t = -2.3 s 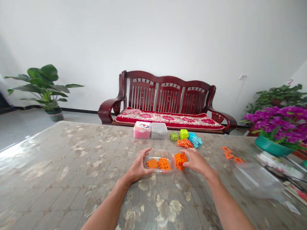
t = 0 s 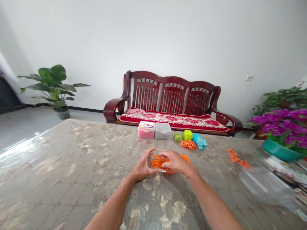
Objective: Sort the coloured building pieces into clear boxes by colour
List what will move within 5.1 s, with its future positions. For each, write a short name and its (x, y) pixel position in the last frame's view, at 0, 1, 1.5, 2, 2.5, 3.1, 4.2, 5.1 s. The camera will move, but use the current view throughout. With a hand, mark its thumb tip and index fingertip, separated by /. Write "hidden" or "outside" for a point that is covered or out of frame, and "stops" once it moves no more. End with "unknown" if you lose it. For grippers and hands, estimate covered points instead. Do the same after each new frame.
orange square building piece: hidden (187, 157) (170, 162) hidden hidden hidden hidden hidden
orange square building piece: hidden hidden hidden (184, 161) (182, 155) (170, 161) hidden hidden
orange square building piece: hidden hidden hidden hidden hidden (183, 161) (166, 160) hidden
right hand: (165, 165)/(158, 157) (191, 162)/(185, 149) (177, 164)/(169, 154) (189, 166)/(182, 154) (186, 161)/(180, 149) (188, 161)/(182, 153) (168, 160)/(161, 151) (188, 161)/(184, 149)

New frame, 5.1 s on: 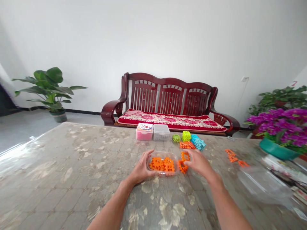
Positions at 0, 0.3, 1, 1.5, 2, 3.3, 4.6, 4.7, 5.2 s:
orange square building piece: (186, 157) (167, 158) (168, 162) hidden hidden hidden hidden hidden hidden
orange square building piece: hidden hidden (182, 165) (183, 163) (166, 161) hidden hidden hidden hidden
orange square building piece: hidden hidden hidden hidden hidden hidden (182, 166) (182, 166) (169, 157)
right hand: (186, 162)/(182, 151) (168, 164)/(164, 153) (182, 158)/(176, 152) (190, 169)/(180, 158) (175, 164)/(163, 157) (189, 171)/(180, 161) (186, 170)/(182, 159) (186, 170)/(182, 157) (172, 161)/(170, 143)

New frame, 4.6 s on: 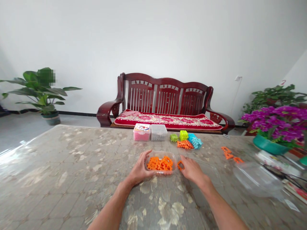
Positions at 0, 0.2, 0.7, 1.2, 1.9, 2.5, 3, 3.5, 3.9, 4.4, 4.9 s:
orange square building piece: (180, 165) (181, 165) (167, 156) (167, 162) hidden hidden hidden hidden hidden hidden hidden
pile of dark orange building pieces: (185, 145) (185, 145) (185, 145) (185, 145) (183, 144) (182, 144) (182, 145) (181, 146) (180, 153) (179, 164) (179, 165)
right hand: (184, 169)/(180, 159) (184, 169)/(180, 156) (170, 160)/(167, 143) (186, 163)/(181, 157) (183, 143)/(184, 140) (182, 142)/(184, 142) (182, 142)/(185, 143) (181, 144)/(181, 147) (180, 151)/(180, 153) (180, 160)/(180, 162) (178, 168)/(173, 161)

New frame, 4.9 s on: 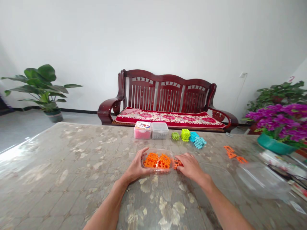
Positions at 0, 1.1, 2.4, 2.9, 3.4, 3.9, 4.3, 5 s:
clear plastic box: (158, 161) (151, 156) (150, 156) (153, 156) (152, 156) (152, 157) (151, 157) (154, 156)
orange triangular building piece: hidden (170, 166) (156, 156) hidden hidden hidden hidden hidden
orange triangular building piece: hidden (178, 175) (178, 175) (178, 175) (175, 174) (159, 154) (154, 153) hidden
left hand: (154, 170)/(148, 149) (148, 164)/(142, 145) (151, 165)/(144, 145) stops
right hand: (180, 166)/(175, 159) (177, 164)/(174, 165) (158, 156)/(157, 159) (177, 162)/(173, 160) (180, 176)/(175, 174) (164, 150)/(163, 149) (160, 151)/(156, 150) (197, 164)/(189, 152)

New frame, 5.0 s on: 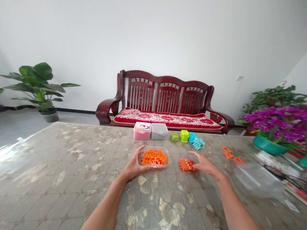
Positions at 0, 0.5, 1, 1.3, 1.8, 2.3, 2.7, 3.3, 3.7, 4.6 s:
dark orange square building piece: (190, 164) (193, 159) (153, 155) (150, 156) (150, 156) hidden hidden hidden hidden hidden
dark orange square building piece: hidden hidden hidden hidden (185, 163) (185, 153) (154, 157) (150, 160) hidden hidden
dark orange square building piece: hidden hidden hidden hidden hidden (184, 164) (184, 164) (184, 164) (184, 164) (159, 155)
left hand: (151, 166)/(145, 147) (153, 169)/(147, 148) stops
right hand: (196, 165)/(188, 153) (196, 165)/(189, 155) (160, 159)/(153, 149) (155, 158)/(152, 160) (181, 156)/(181, 151) (180, 157)/(180, 149) (155, 163)/(152, 156) (175, 153)/(170, 148) (190, 172)/(180, 161) (162, 158)/(158, 157)

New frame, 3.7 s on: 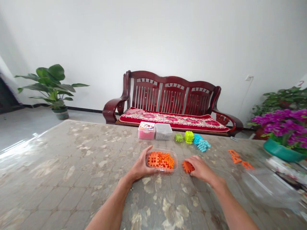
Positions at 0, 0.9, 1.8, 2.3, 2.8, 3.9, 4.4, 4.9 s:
dark orange square building piece: (188, 166) (163, 155) stops
dark orange square building piece: hidden hidden (187, 159) (171, 160) (169, 162) (167, 163) stops
right hand: (194, 174)/(184, 163) (166, 159)/(162, 157) (188, 166)/(183, 156) (175, 164)/(169, 159) (172, 164)/(167, 159) (170, 159)/(167, 158) (182, 160)/(177, 155) (193, 171)/(186, 164)

